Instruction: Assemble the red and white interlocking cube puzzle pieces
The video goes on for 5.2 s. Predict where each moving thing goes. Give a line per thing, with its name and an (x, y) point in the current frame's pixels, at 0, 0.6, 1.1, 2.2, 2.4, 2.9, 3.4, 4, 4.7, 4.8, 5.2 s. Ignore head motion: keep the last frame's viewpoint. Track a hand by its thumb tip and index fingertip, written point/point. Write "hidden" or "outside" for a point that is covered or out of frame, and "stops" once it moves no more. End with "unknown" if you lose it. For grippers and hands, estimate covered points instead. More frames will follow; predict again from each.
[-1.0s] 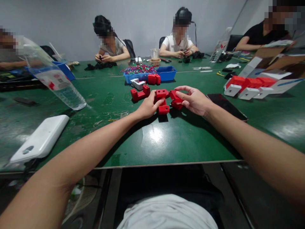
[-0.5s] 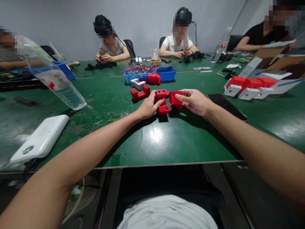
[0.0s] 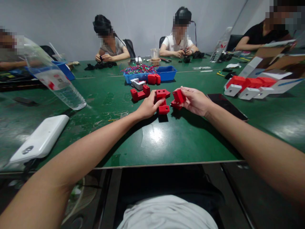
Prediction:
flat red square puzzle piece: (179, 97) (179, 97) (174, 95) (176, 96) (177, 96) (175, 96) (175, 96) (176, 96) (175, 97) (175, 98) (173, 99)
right hand: (178, 88)/(177, 91) (174, 92)/(176, 91) (173, 103)/(175, 89) (172, 103)/(176, 97) (172, 99)/(175, 93) (171, 103)/(173, 91) (172, 93)/(174, 92) (170, 100)/(174, 94) (171, 104)/(174, 94) (171, 105)/(174, 94) (171, 107)/(175, 94)

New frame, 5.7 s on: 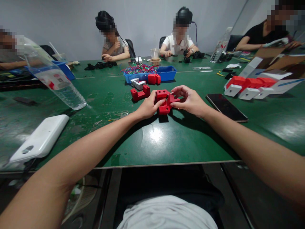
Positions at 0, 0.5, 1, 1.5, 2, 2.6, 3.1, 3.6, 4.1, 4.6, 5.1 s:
flat red square puzzle piece: (172, 99) (176, 97) (175, 96) (176, 96) (177, 100) (174, 96) (175, 94) (174, 95) (177, 93) (177, 91) (183, 95)
right hand: (170, 106)/(173, 94) (174, 95)/(179, 85) (171, 101)/(175, 89) (170, 105)/(173, 95) (172, 104)/(173, 100) (170, 99)/(174, 92) (171, 99)/(173, 92) (175, 88)/(176, 95) (181, 80)/(176, 95) (178, 83)/(175, 93) (174, 104)/(179, 94)

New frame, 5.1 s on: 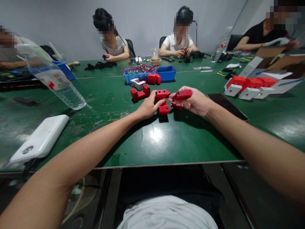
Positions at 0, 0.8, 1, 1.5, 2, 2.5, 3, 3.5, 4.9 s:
flat red square puzzle piece: (183, 94) (180, 95) (180, 96) (178, 96) (178, 99) (173, 98) (175, 94) (174, 96) (169, 103)
right hand: (175, 104)/(179, 94) (176, 103)/(178, 93) (177, 105)/(179, 92) (174, 100)/(170, 91) (175, 95)/(171, 90) (175, 99)/(170, 89) (175, 98)/(170, 86) (169, 105)/(169, 87) (163, 115)/(168, 97)

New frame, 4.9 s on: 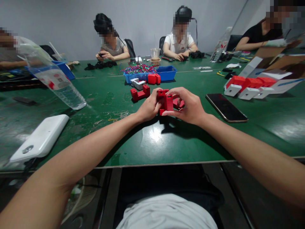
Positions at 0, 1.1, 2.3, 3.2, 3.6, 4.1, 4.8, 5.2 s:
flat red square puzzle piece: (178, 104) (178, 104) (178, 104) (177, 103) (177, 103) (177, 103) (176, 99) (180, 96)
right hand: (163, 115)/(168, 97) (171, 98)/(170, 92) (170, 97)/(170, 89) (169, 101)/(167, 93) (173, 106)/(173, 99) (172, 109)/(169, 100) (173, 93)/(178, 89) (172, 95)/(176, 92)

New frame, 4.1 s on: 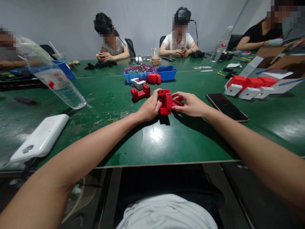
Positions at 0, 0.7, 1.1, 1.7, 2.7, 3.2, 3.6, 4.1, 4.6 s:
flat red square puzzle piece: (177, 102) (176, 98) (180, 96) (181, 96) (177, 95) (176, 96) (177, 92) (178, 94) (182, 96)
right hand: (172, 108)/(170, 100) (174, 93)/(178, 89) (172, 95)/(176, 92) (175, 103)/(179, 95) (177, 99)/(179, 91) (178, 96)/(179, 90) (173, 98)/(175, 90) (175, 91)/(176, 91) (181, 86)/(179, 95)

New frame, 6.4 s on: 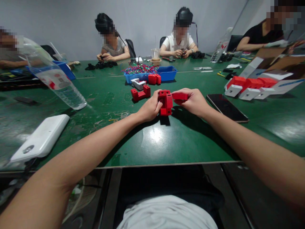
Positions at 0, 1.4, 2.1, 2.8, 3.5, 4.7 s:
right hand: (174, 103)/(170, 97) (179, 105)/(175, 97) (175, 98)/(176, 89) (181, 86)/(174, 95) (187, 86)/(175, 92) (174, 103)/(175, 92)

